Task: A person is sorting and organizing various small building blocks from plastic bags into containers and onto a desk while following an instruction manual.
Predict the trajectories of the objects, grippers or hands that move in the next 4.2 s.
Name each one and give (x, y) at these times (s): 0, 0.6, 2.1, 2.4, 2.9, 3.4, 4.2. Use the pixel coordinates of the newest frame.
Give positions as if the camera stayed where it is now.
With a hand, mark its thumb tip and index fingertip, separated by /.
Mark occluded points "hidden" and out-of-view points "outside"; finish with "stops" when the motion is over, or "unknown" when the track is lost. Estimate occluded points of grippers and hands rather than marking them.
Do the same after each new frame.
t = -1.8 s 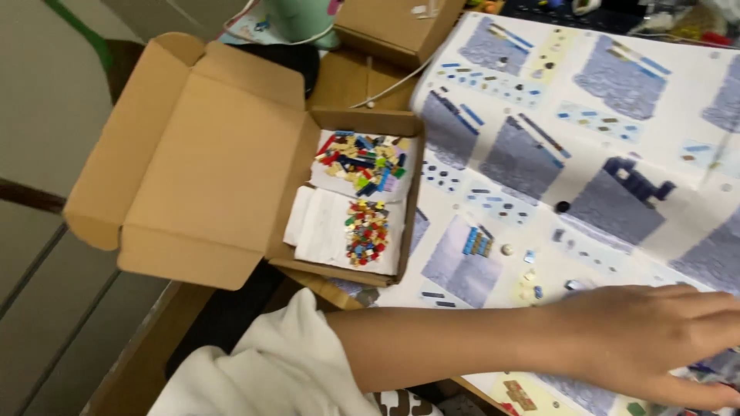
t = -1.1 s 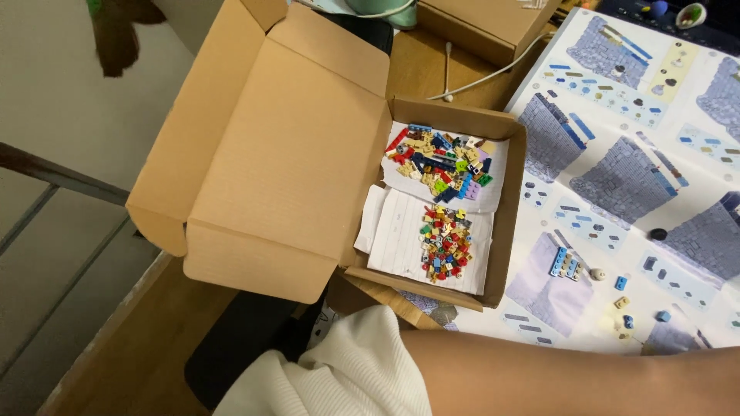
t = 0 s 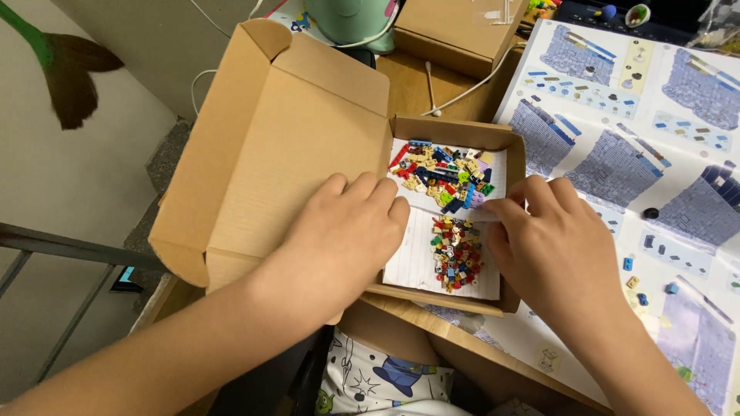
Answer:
paper sheet with pile of larger building bricks: (444, 177) (453, 179) (464, 161) (463, 158) (454, 156) (450, 157) (444, 161)
left hand: (364, 236)/(389, 213) (379, 186)/(394, 194) (409, 171)/(407, 151) (409, 175)/(405, 153) (403, 160)/(404, 141) (395, 166)/(402, 140) (389, 173)/(395, 148)
right hand: (491, 225)/(487, 209) (484, 218)/(485, 213) (488, 201)/(492, 213) (487, 195)/(494, 189) (497, 176)/(490, 174) (502, 186)/(491, 170) (503, 183)/(490, 170)

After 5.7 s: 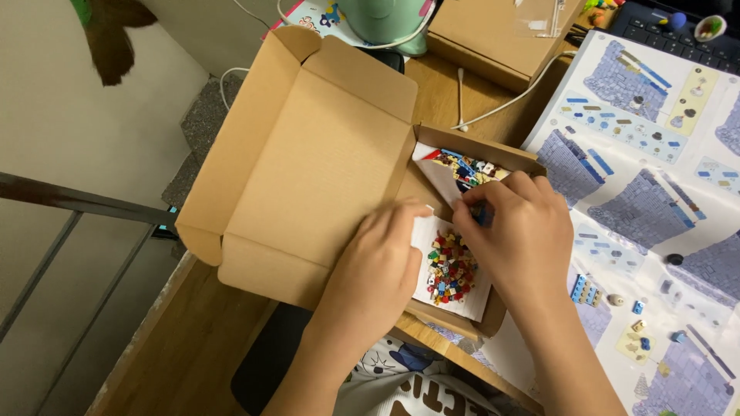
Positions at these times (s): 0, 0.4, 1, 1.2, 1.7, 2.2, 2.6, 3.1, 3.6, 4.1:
paper sheet with pile of larger building bricks: (465, 174) (468, 178) (468, 179) (466, 181) (471, 194) (471, 194) (464, 191) (463, 188) (468, 194) (473, 202)
lined paper with pile of tiny colorful bricks: (445, 267) (443, 266) (445, 268) (447, 271) (451, 273) (450, 274) (448, 283) (451, 283) (451, 281) (458, 279)
left hand: (410, 247)/(429, 216) (402, 257)/(415, 222) (396, 243)/(413, 225) (410, 237)/(418, 223) (400, 236)/(424, 222) (416, 234)/(426, 225) (421, 239)/(426, 240) (416, 246)/(418, 257) (434, 238)/(428, 214) (439, 211)/(452, 184)
right hand: (462, 204)/(469, 203) (465, 204)/(476, 211) (458, 213)/(464, 206) (456, 224)/(456, 207) (512, 270)/(503, 252) (483, 255)/(492, 235) (461, 230)/(471, 227) (470, 224)/(475, 216) (508, 234)/(506, 220) (516, 218)/(523, 189)

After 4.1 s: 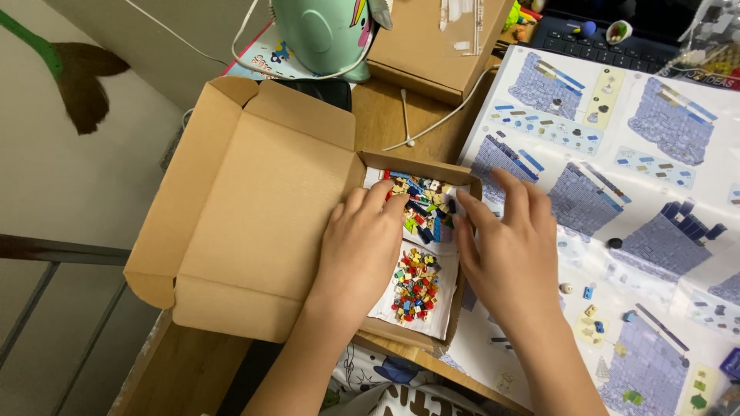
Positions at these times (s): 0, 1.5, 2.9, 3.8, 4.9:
left hand: (390, 220)/(401, 194) (385, 225)/(407, 192) (405, 264)/(403, 216) (403, 268)/(389, 231) (419, 253)/(402, 209)
right hand: (460, 219)/(462, 191) (472, 208)/(463, 197) (475, 214)/(464, 194) stops

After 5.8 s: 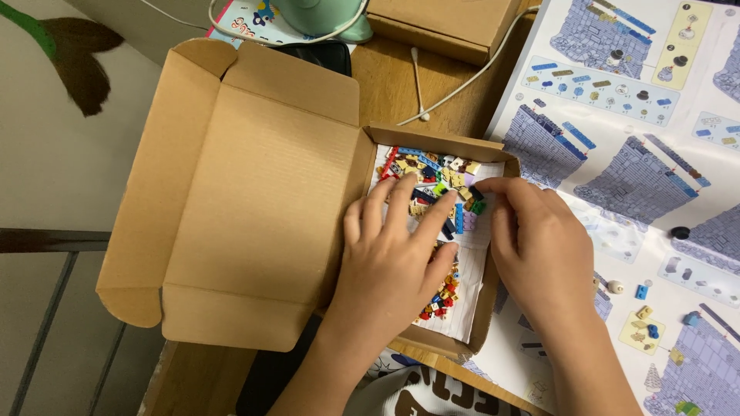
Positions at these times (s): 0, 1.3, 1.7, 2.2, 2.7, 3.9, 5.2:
paper sheet with pile of larger building bricks: (430, 192) (432, 189) (433, 191) (432, 193) (439, 194) (441, 199) (445, 202)
left hand: (451, 241)/(452, 196) (406, 219)/(409, 197) (382, 213)/(395, 183) (372, 223)/(400, 180) (392, 213)/(399, 155) (379, 206)/(395, 142) (378, 203)/(402, 154)
right hand: (504, 209)/(482, 189) (492, 197)/(499, 179) (499, 206)/(501, 181) (501, 213)/(499, 183) (499, 213)/(495, 185) (501, 216)/(495, 189) (503, 221)/(490, 206)

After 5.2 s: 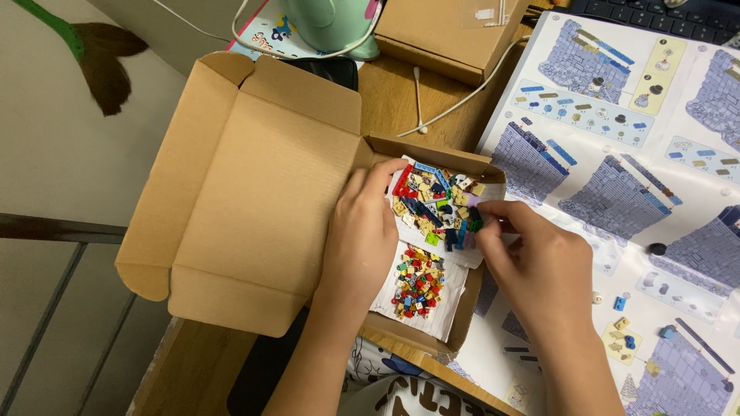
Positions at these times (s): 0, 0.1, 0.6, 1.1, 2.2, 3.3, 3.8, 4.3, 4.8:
paper sheet with pile of larger building bricks: (439, 207) (440, 207) (440, 206) (440, 203) (442, 203) (515, 290) (559, 376) (549, 385) (552, 368)
left hand: (377, 204)/(402, 160) (377, 205)/(402, 162) (377, 203)/(401, 166) (377, 200)/(399, 162) (374, 198)/(395, 158) (436, 295)/(461, 239) (469, 374)/(520, 333) (465, 396)/(523, 363) (482, 383)/(529, 349)
right hand: (493, 227)/(482, 213) (494, 226)/(483, 214) (489, 225)/(480, 211) (490, 228)/(480, 207) (502, 216)/(485, 207) (597, 324)/(576, 306) outside/(626, 408) outside/(598, 413) (611, 410)/(600, 390)

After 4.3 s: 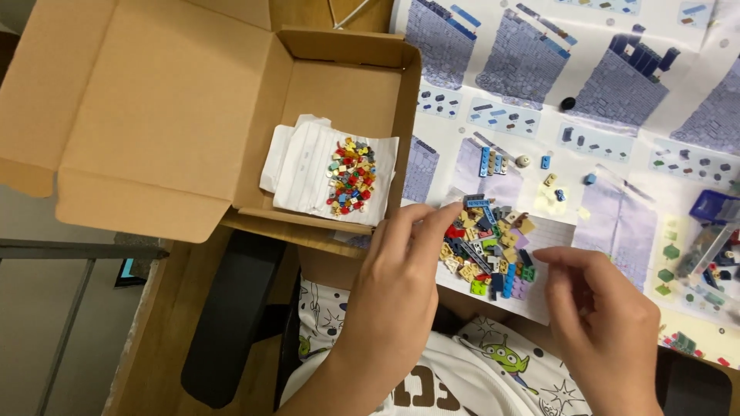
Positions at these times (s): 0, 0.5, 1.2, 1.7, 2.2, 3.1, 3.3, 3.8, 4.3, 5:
lined paper with pile of tiny colorful bricks: (338, 173) (338, 173) (338, 173) (338, 173) (338, 173) (333, 179) (334, 162) (333, 132) (317, 124) (317, 124)
left hand: (410, 265)/(455, 205) (427, 252)/(462, 200) (469, 213)/(486, 158) (459, 215)/(487, 167) (433, 242)/(465, 201) (278, 173)/(294, 143) (278, 159)/(296, 128) (294, 153)/(298, 120) (312, 181)/(350, 64) (304, 175)/(339, 54)
right hand: (560, 275)/(540, 263) (550, 257)/(539, 243) (501, 192)/(498, 184) (514, 190)/(516, 189) (533, 248)/(518, 229) (382, 150)/(395, 146) (384, 132)/(399, 128) (398, 87)/(398, 91) (358, 197)/(362, 72) (369, 175)/(357, 55)

